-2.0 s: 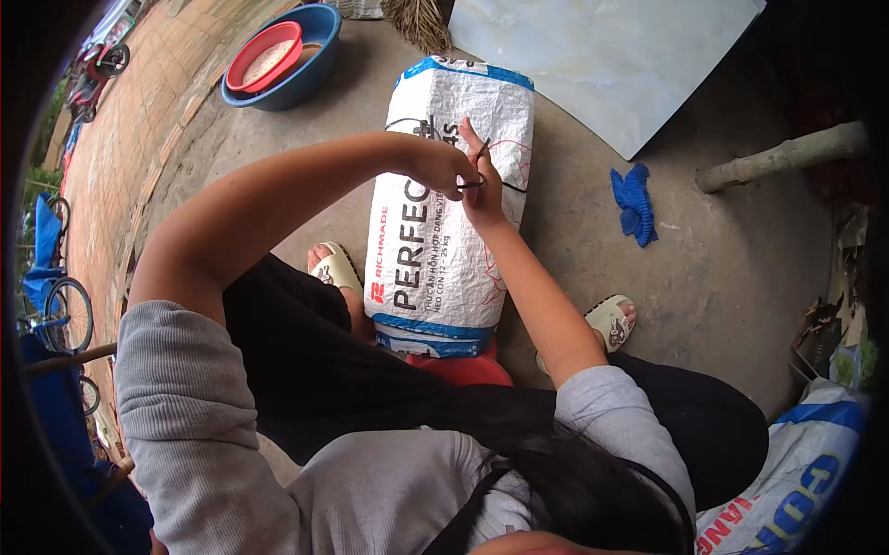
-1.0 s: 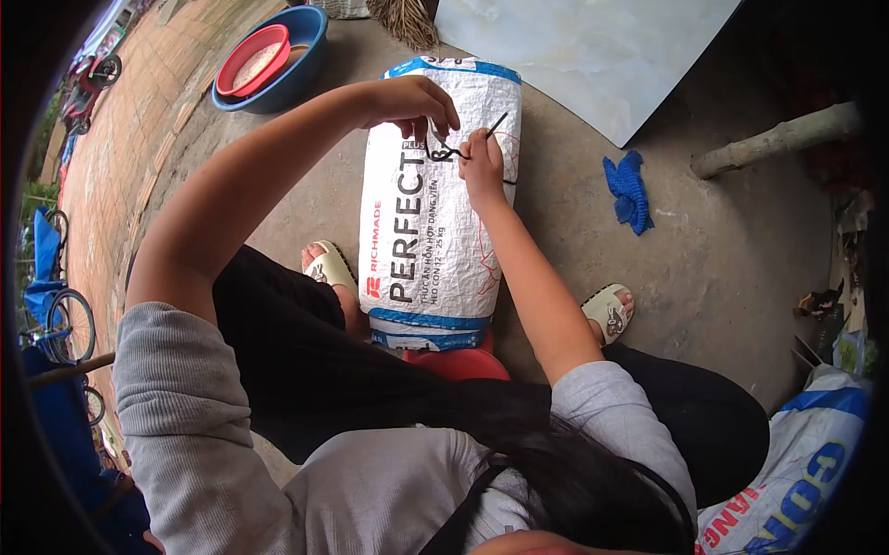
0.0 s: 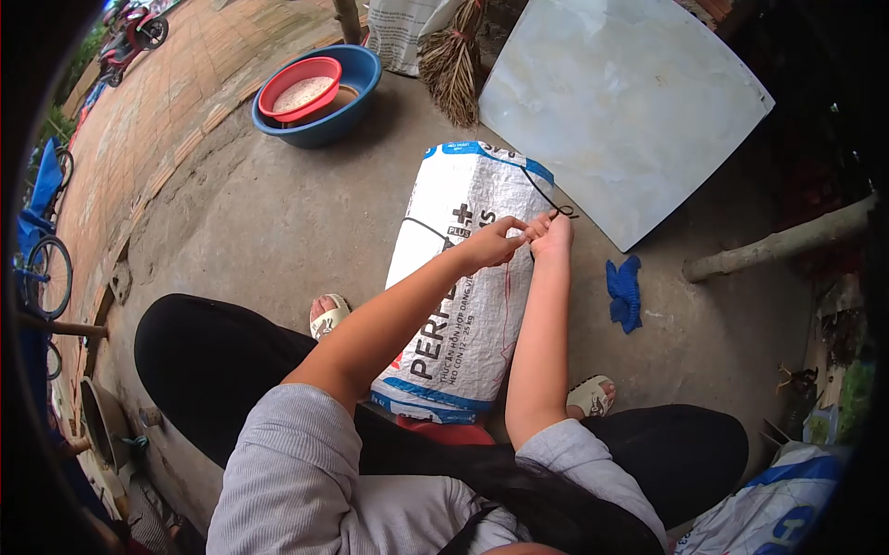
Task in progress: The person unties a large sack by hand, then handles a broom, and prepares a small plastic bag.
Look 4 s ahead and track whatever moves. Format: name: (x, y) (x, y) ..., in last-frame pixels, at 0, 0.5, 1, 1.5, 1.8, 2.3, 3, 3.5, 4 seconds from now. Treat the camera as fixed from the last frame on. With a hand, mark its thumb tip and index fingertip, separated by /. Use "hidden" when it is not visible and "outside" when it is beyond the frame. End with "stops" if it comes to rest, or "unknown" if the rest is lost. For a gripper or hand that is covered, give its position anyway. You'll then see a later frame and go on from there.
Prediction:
black tying cord: (543, 208) (485, 129) (536, 231) (518, 216) (508, 215) (509, 240) (499, 240) (487, 238) (487, 229)
left hand: (527, 240)/(528, 234) (490, 142)/(498, 147) (530, 231)/(537, 239) (518, 230)/(523, 234) (509, 218)/(505, 219) (500, 217)/(503, 200) (492, 227)/(495, 230) (498, 210)/(513, 201) (488, 159)/(495, 175)
right hand: (553, 212)/(550, 212) (544, 195)/(525, 194) (543, 185)/(528, 174) (526, 192)/(519, 193) (519, 219)/(524, 224) (492, 234)/(491, 255) (486, 235)/(500, 237) (495, 246)/(505, 268) (494, 236)/(494, 253)

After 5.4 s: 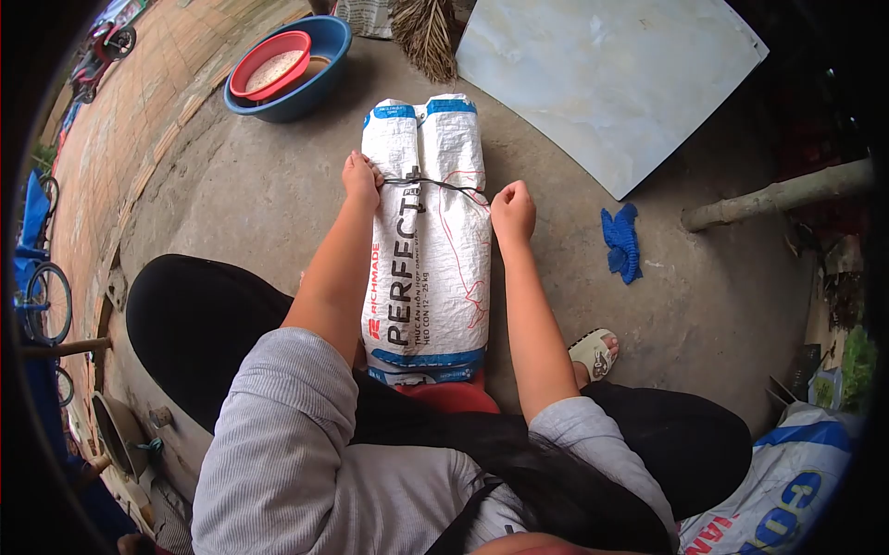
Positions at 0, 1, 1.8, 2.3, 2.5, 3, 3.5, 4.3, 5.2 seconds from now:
black tying cord: (428, 182) (416, 184) (450, 178) (446, 186) (441, 188) (429, 189) (445, 189) (441, 185) (453, 179)
left hand: (354, 150)/(365, 159) (363, 146)/(374, 157) (430, 160)/(438, 156) (411, 151)/(424, 161) (393, 150)/(406, 160) (369, 157)/(377, 164) (376, 157)/(386, 163) (415, 147)/(420, 157) (458, 151)/(461, 153)
right hand: (504, 195)/(505, 194) (428, 193)/(427, 183) (448, 182)/(453, 186) (527, 168)/(505, 188) (529, 173)/(514, 192) (559, 190)/(542, 202) (560, 205)/(566, 216) (472, 170)/(477, 180) (460, 180)/(463, 174)

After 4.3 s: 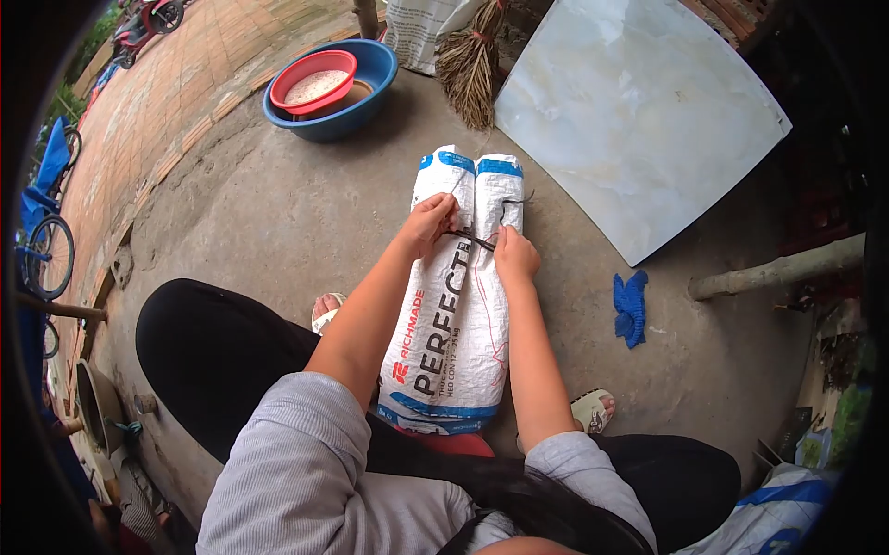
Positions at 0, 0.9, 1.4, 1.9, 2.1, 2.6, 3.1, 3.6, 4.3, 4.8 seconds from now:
left hand: (452, 197)/(456, 209) (492, 207)/(494, 210) (493, 212)/(490, 210) (487, 231)/(484, 239) (488, 228)/(484, 238) (489, 224)/(487, 235) (480, 199)/(490, 203) (417, 162)/(426, 161) (464, 186)/(472, 188) (463, 187)/(469, 189)
right hand: (502, 227)/(504, 237) (490, 236)/(493, 230) (502, 222)/(505, 217) (493, 239)/(499, 225) (497, 235)/(517, 228) (494, 246)/(518, 252) (490, 231)/(487, 247) (525, 263)/(525, 277) (494, 249)/(509, 252) (498, 243)/(508, 251)

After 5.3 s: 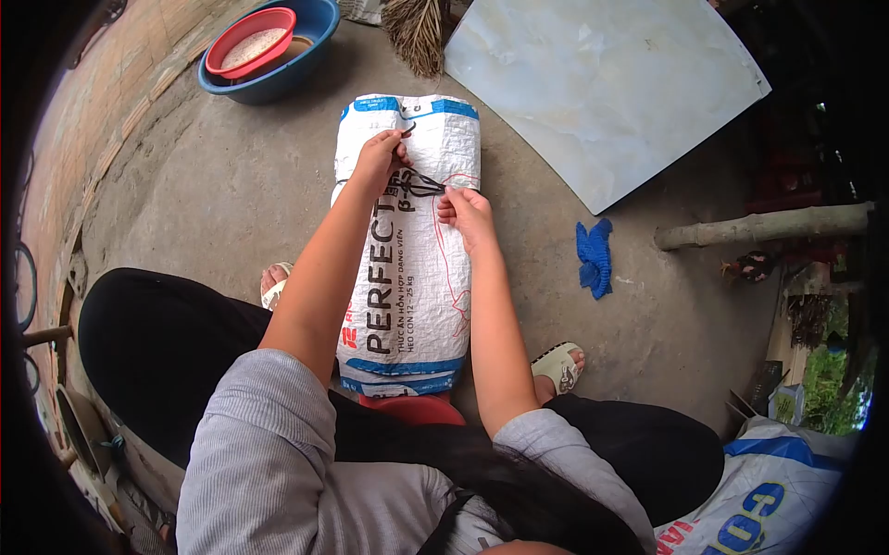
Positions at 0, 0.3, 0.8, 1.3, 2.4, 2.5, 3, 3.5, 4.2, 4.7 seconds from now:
rolled bundle of white and blue woven sacks: (406, 244) (408, 243) (405, 243) (405, 243) (404, 242) (403, 243) (403, 243) (471, 192) (589, 148) (602, 145)
black tying cord: (422, 186) (424, 186) (430, 172) (430, 174) (437, 192) (435, 188) (439, 186) (526, 143) (580, 227) (592, 228)
left hand: (401, 133)/(406, 137) (399, 129)/(404, 135) (370, 122)/(381, 124) (373, 125)/(384, 128) (383, 126)/(391, 132) (390, 126)/(395, 133) (326, 171)/(333, 181) (402, 84)/(431, 95) (472, 31)/(511, 39) outside
right hand: (448, 189)/(446, 200) (452, 190)/(451, 205) (480, 191)/(469, 198) (488, 191)/(476, 188) (498, 193)/(501, 203) (498, 193)/(506, 203) (476, 209)/(453, 218) (535, 187)/(530, 179) (615, 257)/(621, 212) (679, 209)/(711, 118)

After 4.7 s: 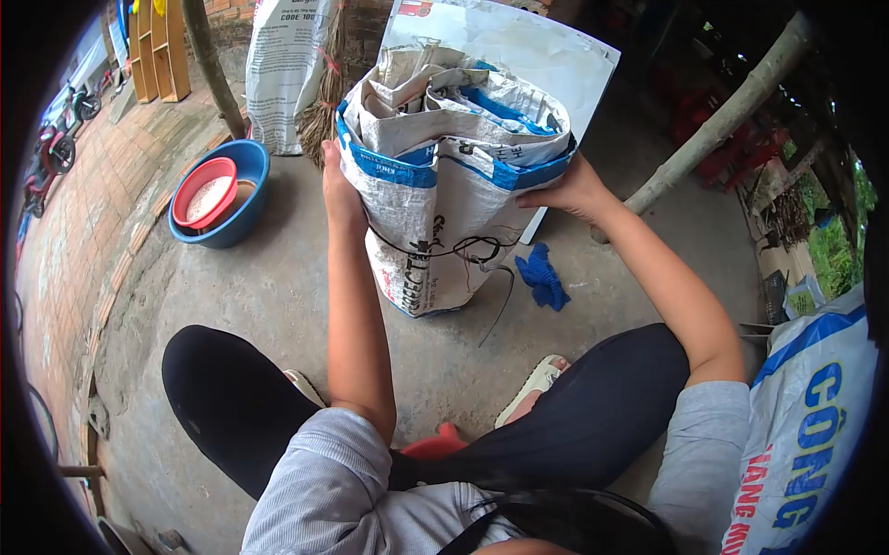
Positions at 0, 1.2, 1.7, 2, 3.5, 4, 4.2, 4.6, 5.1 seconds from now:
rolled bundle of white and blue woven sacks: (444, 198) (441, 200) (448, 193) (441, 189) (440, 195) (405, 276) (411, 290) (411, 290) (419, 297)
black tying cord: (469, 250) (466, 243) (470, 244) (467, 232) (475, 184) (420, 217) (437, 241) (437, 241) (445, 251)
left hand: (326, 143)/(357, 126) (467, 140)/(457, 95) (385, 57)/(397, 46) (428, 100)/(436, 82) (399, 182)/(384, 178) (379, 166)/(360, 178) (383, 213)/(378, 185) (346, 308)/(355, 264) (401, 337)/(393, 345)
right hand: (519, 208)/(524, 132) (457, 175)/(470, 96) (499, 100)/(513, 53) (483, 114)/(498, 81) (493, 189)/(489, 196) (473, 184)/(480, 185) (479, 228)/(474, 199) (496, 335)/(509, 305) (439, 360)/(447, 366)

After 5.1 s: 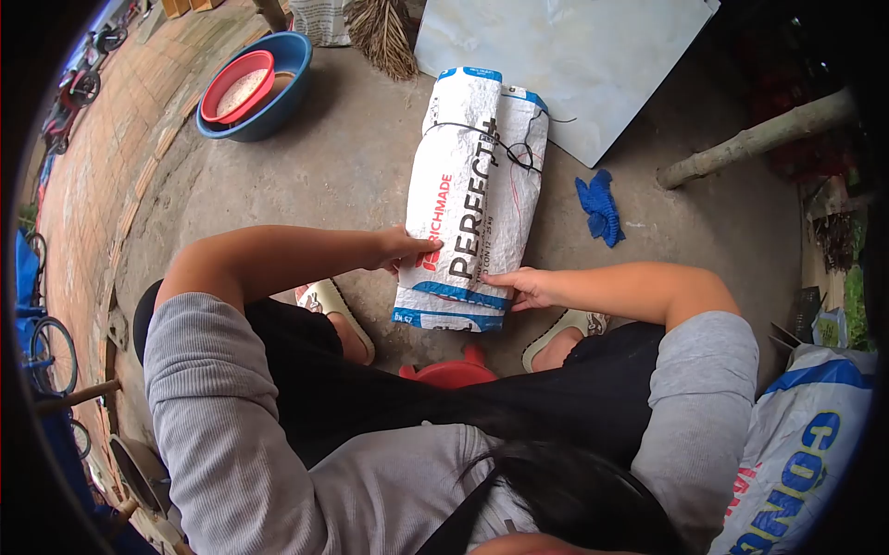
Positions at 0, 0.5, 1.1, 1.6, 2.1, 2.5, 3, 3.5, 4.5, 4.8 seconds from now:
rolled bundle of white and blue woven sacks: (472, 201) (558, 145) (537, 60) (511, 45) (502, 40) (515, 44) (505, 56) (433, 72) (312, 117) (321, 113)
black tying cord: (514, 153) hidden hidden hidden hidden hidden hidden hidden (410, 152) (428, 129)
left hand: (444, 245)/(433, 252) (509, 66)/(506, 78) outside outside outside outside outside (354, 13)/(359, 13) (250, 52)/(225, 69) (269, 41)/(251, 52)
right hand: (483, 277)/(489, 283) (663, 52)/(616, 95) outside outside outside outside outside (515, 73)/(498, 38) (431, 168)/(425, 111) (445, 148)/(445, 95)

